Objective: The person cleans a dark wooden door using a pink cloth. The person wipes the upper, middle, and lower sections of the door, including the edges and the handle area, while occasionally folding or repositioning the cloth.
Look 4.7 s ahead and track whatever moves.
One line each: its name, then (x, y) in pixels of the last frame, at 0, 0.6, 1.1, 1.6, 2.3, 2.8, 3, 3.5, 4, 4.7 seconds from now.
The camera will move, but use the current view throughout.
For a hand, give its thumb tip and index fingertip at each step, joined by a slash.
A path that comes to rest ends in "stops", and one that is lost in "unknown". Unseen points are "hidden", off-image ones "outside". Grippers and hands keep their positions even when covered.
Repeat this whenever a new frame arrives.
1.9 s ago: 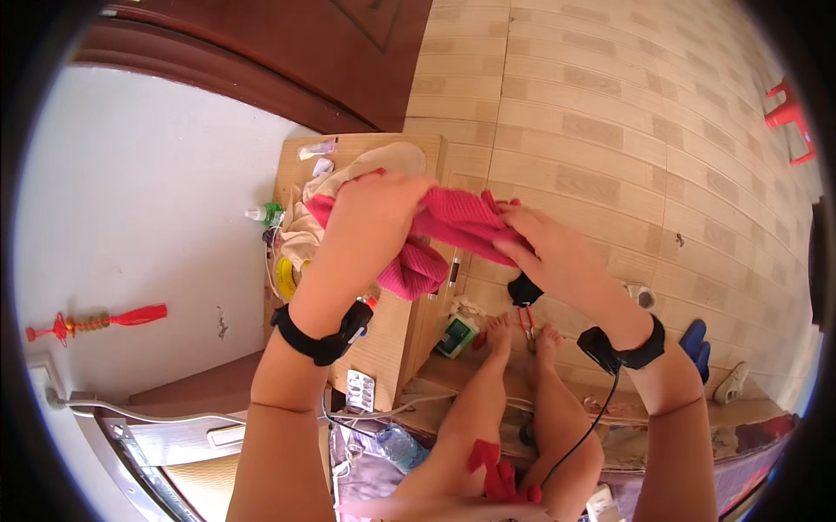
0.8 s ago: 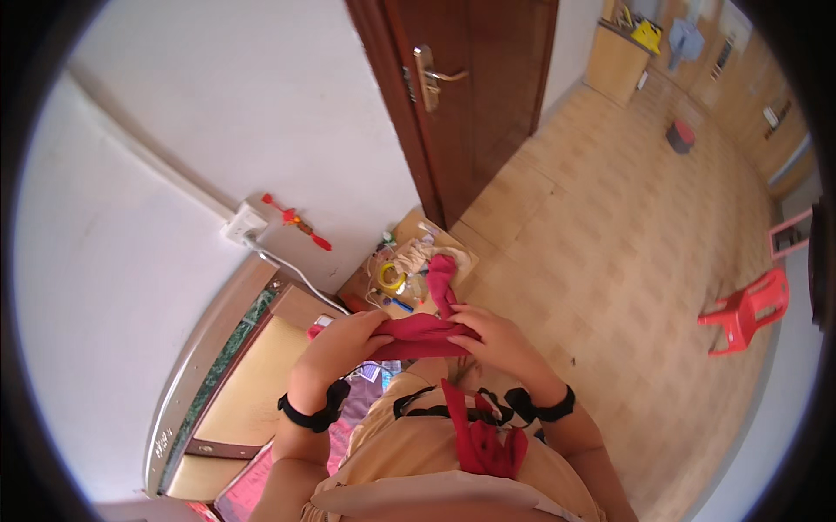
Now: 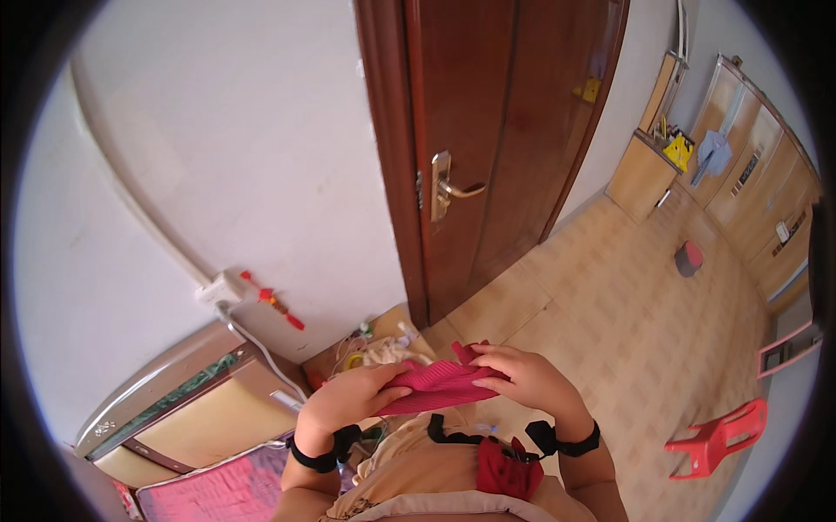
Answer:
pink ribbed cloth: (438, 385) (553, 216) (523, 154) (470, 75) (475, 125) (513, 79) (548, 68) outside outside outside
left hand: (408, 392)/(409, 373) (533, 222)/(529, 203) (509, 156)/(508, 137) (455, 90)/(461, 67) (457, 134)/(445, 110) (505, 85)/(499, 59) (540, 79)/(547, 56) outside outside outside
right hand: (481, 381)/(479, 362) (580, 219)/(574, 209) (548, 148)/(541, 134) (496, 80)/(494, 57) (488, 132)/(482, 104) (524, 93)/(531, 62) (556, 73)/(565, 52) outside outside outside

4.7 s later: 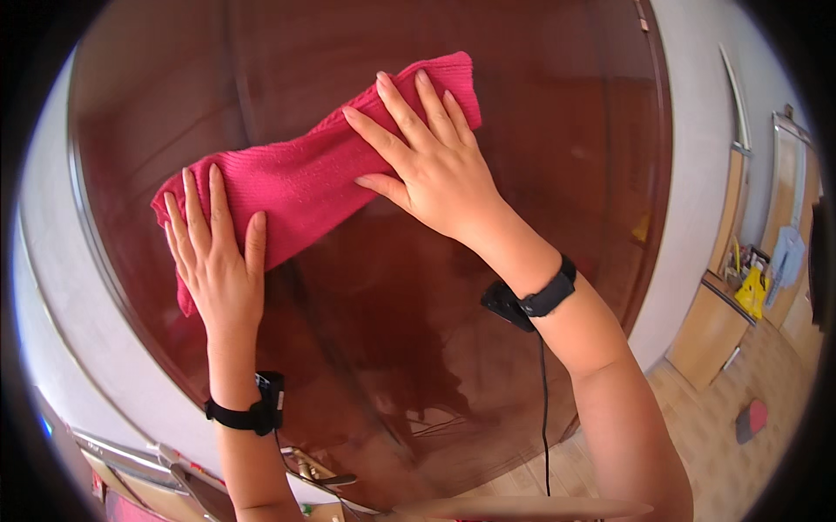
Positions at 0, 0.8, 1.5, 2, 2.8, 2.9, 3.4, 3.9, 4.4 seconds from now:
pink ribbed cloth: (311, 180) (545, 125) (543, 354) (589, 311) (599, 298) (598, 286) (632, 198) (628, 135) (557, 34)
left hand: (257, 211)/(212, 170) (535, 109)/(534, 63) (523, 369)/(529, 349) (559, 339)/(558, 321) (566, 332)/(568, 308) (571, 316)/(562, 297) (632, 219)/(621, 188) (620, 153)/(625, 115) (538, 33)/outside
right hand: (362, 181)/(349, 113) (590, 110)/(604, 71) (562, 354)/(570, 330) (599, 306)/(608, 273) (612, 286)/(614, 259) (613, 274)/(614, 246) (635, 190)/(633, 166) (641, 130)/(637, 98) (596, 65)/(598, 26)

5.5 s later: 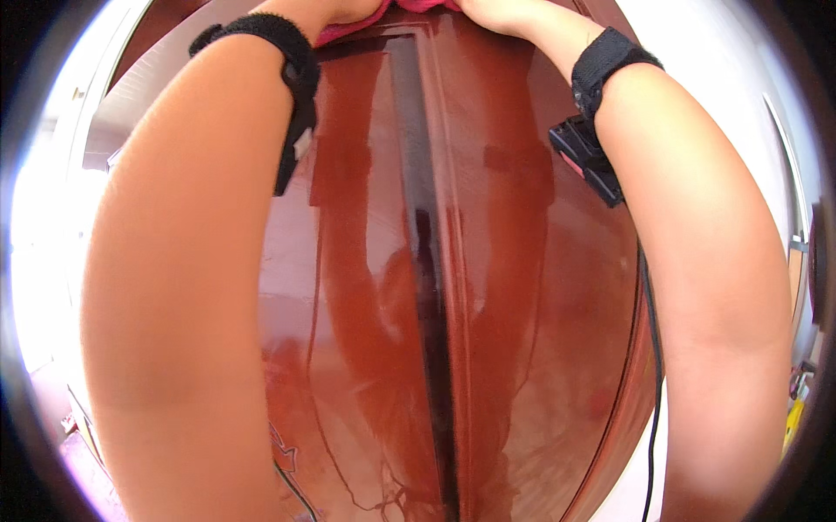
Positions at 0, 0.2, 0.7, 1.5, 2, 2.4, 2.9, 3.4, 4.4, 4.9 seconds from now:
pink ribbed cloth: (405, 5) outside (584, 7) (607, 135) outside (277, 19) (187, 79) (128, 113) (85, 219) (115, 341)
left hand: (382, 8)/outside (386, 12)/outside (597, 11)/outside (559, 140)/(569, 79) (342, 7)/outside (239, 52)/(226, 34) (155, 86)/(148, 74) (107, 130)/(106, 111) (92, 174)/(97, 153) (109, 332)/(95, 297)
right hand: outside outside outside (650, 181)/(642, 107) (456, 0)/outside outside (205, 32)/outside unknown

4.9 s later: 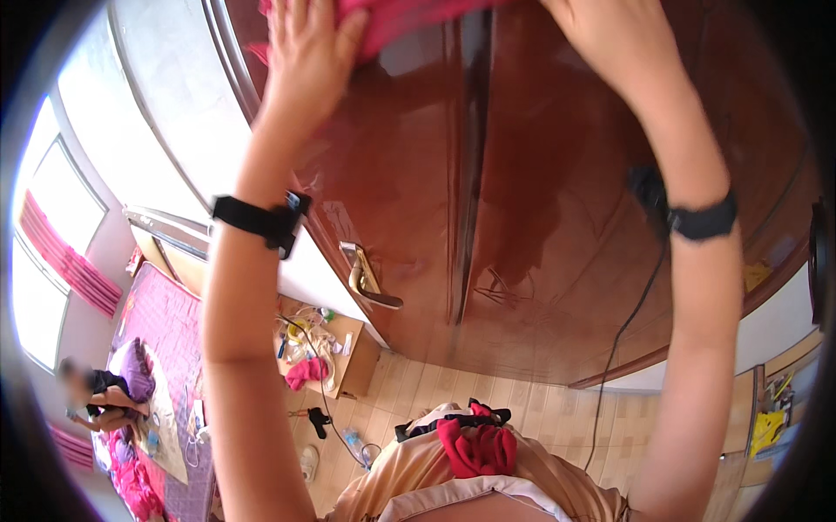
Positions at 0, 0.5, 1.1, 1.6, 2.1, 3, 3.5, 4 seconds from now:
pink ribbed cloth: (405, 16) (553, 289) (618, 249) (660, 288) (735, 258) (693, 316) (640, 318) (649, 251)
left hand: (352, 10)/outside (530, 277)/(539, 248) (590, 233)/(581, 191) (631, 279)/(642, 249) (722, 257)/(726, 222) (673, 300)/(690, 289) (619, 308)/(636, 293) (618, 256)/(618, 219)
right hand: outside (587, 294)/(573, 273) (657, 254)/(660, 224) (681, 293)/(703, 268) (749, 262)/(771, 242) (699, 314)/(716, 295) (659, 326)/(675, 315) (676, 287)/(707, 260)

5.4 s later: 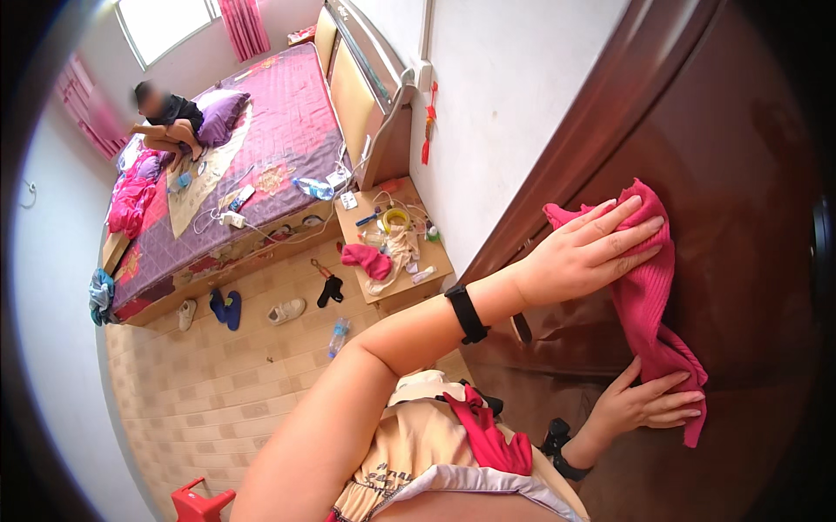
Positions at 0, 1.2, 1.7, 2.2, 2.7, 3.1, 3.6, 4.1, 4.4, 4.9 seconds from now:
pink ribbed cloth: (643, 300) (508, 317) (562, 247) (514, 257) (659, 189) (548, 283) (637, 313) (743, 140) (751, 156) (760, 207)
left hand: (621, 268)/(651, 253) (489, 309)/(524, 301) (530, 234)/(560, 229) (494, 267)/(520, 258) (615, 175)/(656, 147) (532, 263)/(565, 261) (605, 280)/(638, 279) (705, 72)/(742, 49) (717, 115)/(756, 64) unknown
right hand: (641, 356)/(688, 371) (515, 346)/(529, 318) (577, 308)/(579, 261) (517, 269)/(523, 252) (685, 282)/(698, 218) (562, 328)/(576, 310) (639, 360)/(684, 347) (678, 248)/(758, 236) (709, 238)/(758, 219) unknown

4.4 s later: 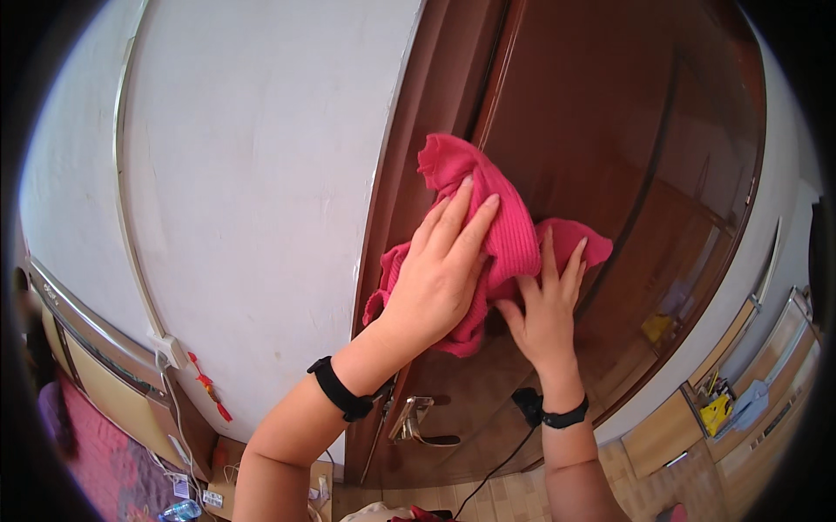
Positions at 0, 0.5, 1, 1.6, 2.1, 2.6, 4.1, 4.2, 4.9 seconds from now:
pink ribbed cloth: (499, 241) (514, 252) (490, 349) (506, 398) (529, 383) (542, 352) (560, 413) (558, 414) (547, 415)
left hand: (473, 247)/(496, 196) (494, 231)/(527, 190) (463, 342)/(485, 331) (488, 409)/(504, 393) (507, 389)/(517, 377) (513, 363)/(532, 333) (535, 396)/(518, 400) (535, 397)/(517, 400) (508, 417)/(508, 402)
right hand: (498, 297)/(516, 257) (560, 251)/(573, 226) (511, 358)/(528, 336) (520, 411)/(517, 397) (544, 388)/(553, 368) (542, 372)/(574, 336) (594, 392)/(595, 385) (593, 395)/(597, 387) (585, 401)/(588, 385)

